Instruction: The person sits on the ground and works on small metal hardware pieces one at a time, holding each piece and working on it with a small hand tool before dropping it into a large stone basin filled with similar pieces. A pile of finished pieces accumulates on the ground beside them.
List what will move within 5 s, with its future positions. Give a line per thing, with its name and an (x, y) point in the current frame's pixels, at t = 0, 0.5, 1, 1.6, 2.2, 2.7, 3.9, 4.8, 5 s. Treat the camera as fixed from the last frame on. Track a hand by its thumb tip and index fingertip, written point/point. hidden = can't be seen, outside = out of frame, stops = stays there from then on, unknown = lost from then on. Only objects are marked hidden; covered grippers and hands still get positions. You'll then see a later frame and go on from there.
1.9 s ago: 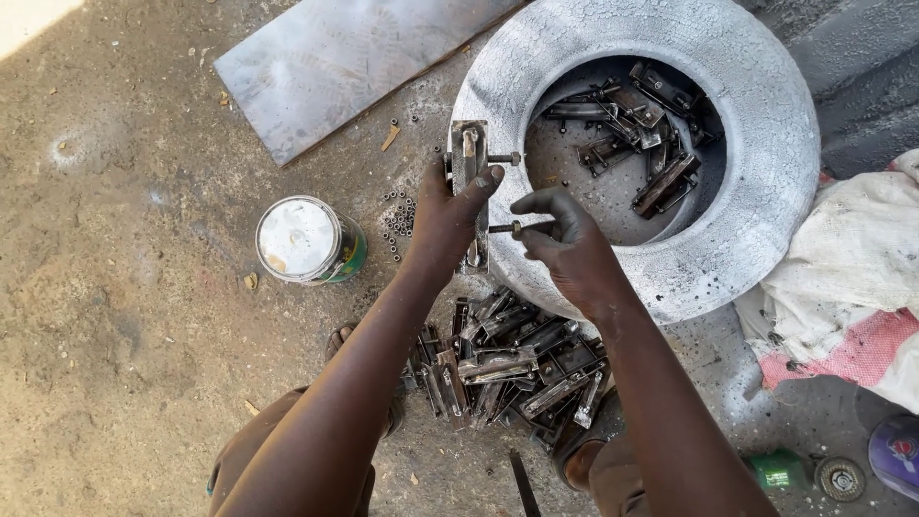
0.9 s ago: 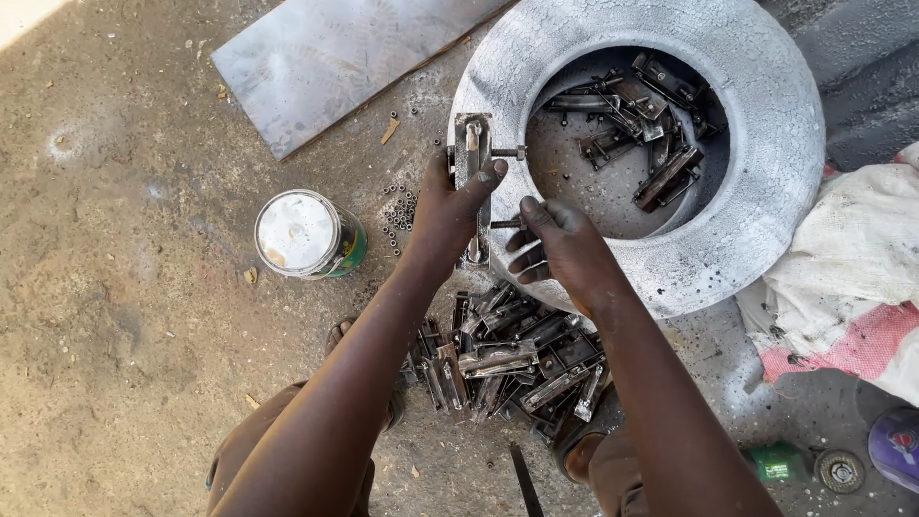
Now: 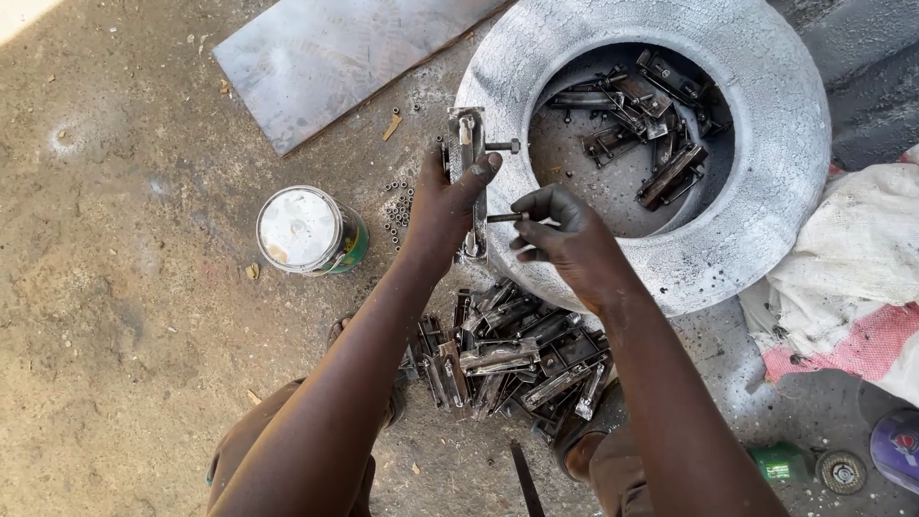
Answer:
metal latch bracket with bolts: (470, 180) (502, 198) (500, 202) (500, 203) (503, 203) (503, 205) stops
small hex nut: (515, 146) (555, 187) (556, 191) (555, 195) (558, 193) (563, 189) hidden hidden hidden
left hand: (502, 163)/(465, 147) (532, 192)/(499, 168) (539, 200)/(508, 173) (537, 201)/(507, 175) (537, 204)/(511, 178) (527, 192)/(510, 173) (524, 184)/(526, 188) stops
right hand: (523, 216)/(519, 214) (568, 177)/(548, 199) (554, 193)/(555, 181) (560, 189)/(556, 182) (562, 188)/(554, 189) (566, 189)/(563, 181) (580, 169)/(561, 191) (578, 194)/(564, 169) (576, 189)/(564, 166)

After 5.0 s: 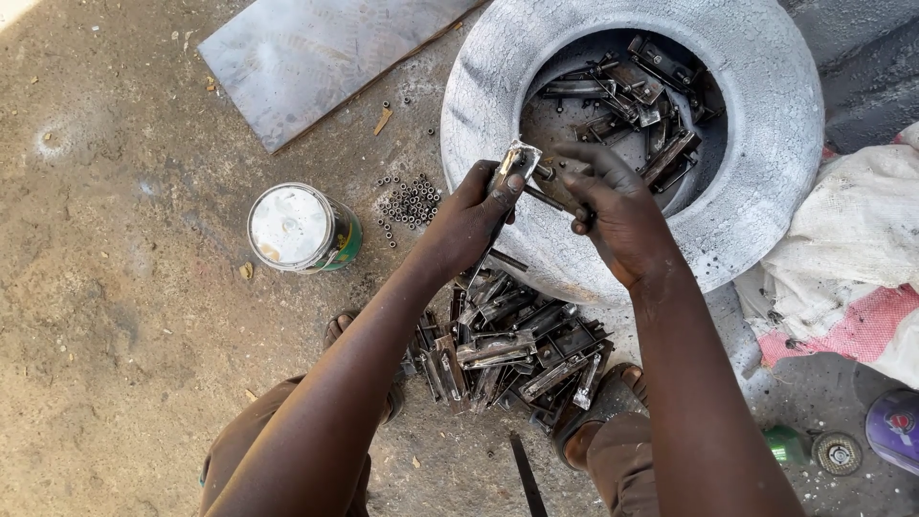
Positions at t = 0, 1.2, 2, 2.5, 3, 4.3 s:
metal latch bracket with bolts: (501, 204) (505, 208) (507, 210) (503, 205) (501, 205) (443, 181)
left hand: (517, 176)/(514, 181) (520, 180)/(521, 186) (523, 181)/(524, 187) (519, 176)/(520, 183) (515, 175)/(517, 183) (405, 135)/(432, 151)
right hand: (571, 181)/(558, 158) (577, 169)/(569, 164) (572, 170)/(560, 177) (577, 166)/(562, 174) (570, 173)/(561, 169) (499, 222)/(478, 212)

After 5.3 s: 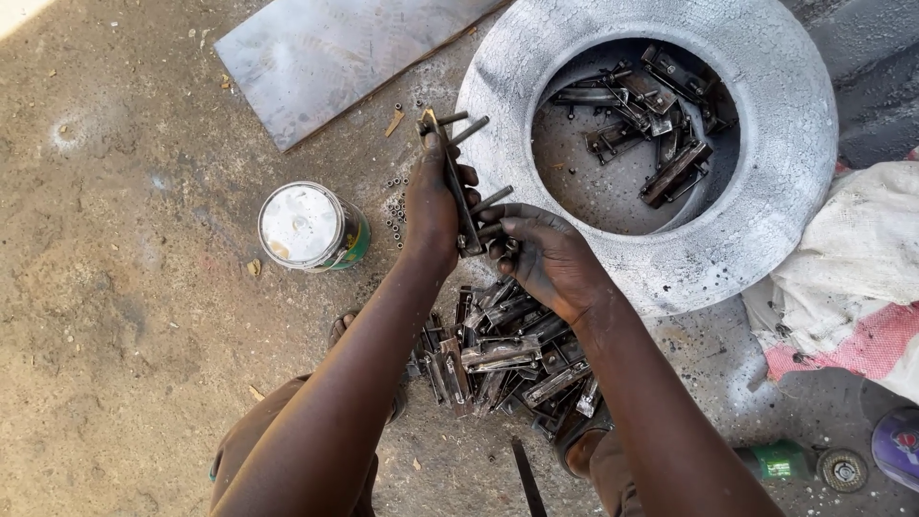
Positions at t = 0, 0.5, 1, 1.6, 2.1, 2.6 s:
metal latch bracket with bolts: (455, 185) (455, 186) (453, 186) (450, 185) (458, 186) (429, 170)
left hand: (421, 136)/(448, 153) (424, 138)/(453, 156) (428, 140)/(453, 159) (423, 139)/(449, 157) (430, 140)/(451, 157) (432, 127)/(409, 148)
right hand: (512, 222)/(492, 213) (509, 222)/(488, 212) (512, 229)/(489, 216) (511, 230)/(490, 217) (512, 219)/(491, 220) (513, 240)/(497, 242)

